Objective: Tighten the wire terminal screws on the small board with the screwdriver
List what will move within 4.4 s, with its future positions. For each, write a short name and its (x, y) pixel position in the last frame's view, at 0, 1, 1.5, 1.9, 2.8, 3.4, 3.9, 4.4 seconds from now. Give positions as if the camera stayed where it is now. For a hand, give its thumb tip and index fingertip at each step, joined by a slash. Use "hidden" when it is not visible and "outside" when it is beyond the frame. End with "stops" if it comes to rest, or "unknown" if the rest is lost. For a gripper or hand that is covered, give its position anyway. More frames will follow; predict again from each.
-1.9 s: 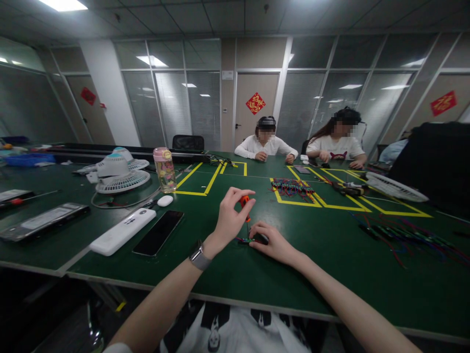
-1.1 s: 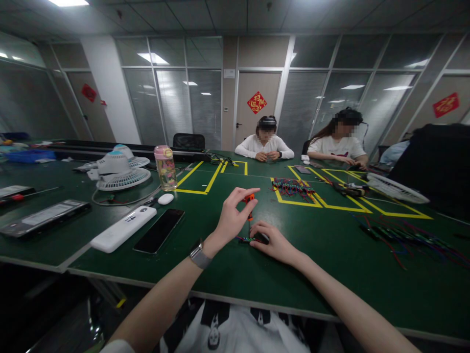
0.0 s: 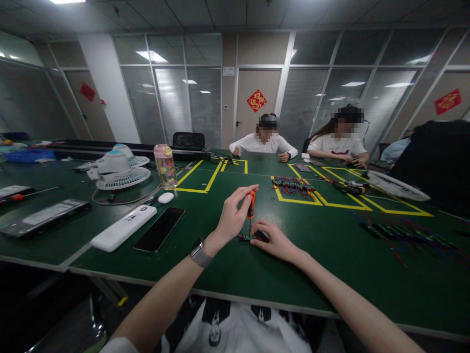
right hand: (252, 241)/(251, 240) (254, 240)/(254, 239) (252, 241)/(250, 240) (251, 242)/(251, 240) (251, 242)/(250, 239) (250, 243)/(249, 239) (250, 243)/(246, 227) (250, 243)/(246, 227)

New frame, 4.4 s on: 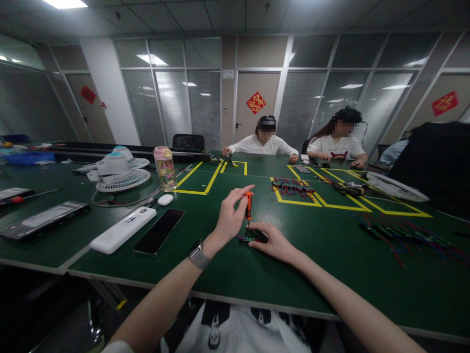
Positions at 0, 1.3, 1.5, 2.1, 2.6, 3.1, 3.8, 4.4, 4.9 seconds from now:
left hand: (246, 196)/(255, 186) (252, 199)/(259, 190) (253, 200)/(258, 188) (254, 201)/(259, 189) (253, 200)/(260, 190) (251, 198)/(259, 189) (256, 201)/(261, 189) stops
right hand: (250, 244)/(245, 229) (249, 245)/(245, 236) (250, 244)/(248, 238) stops

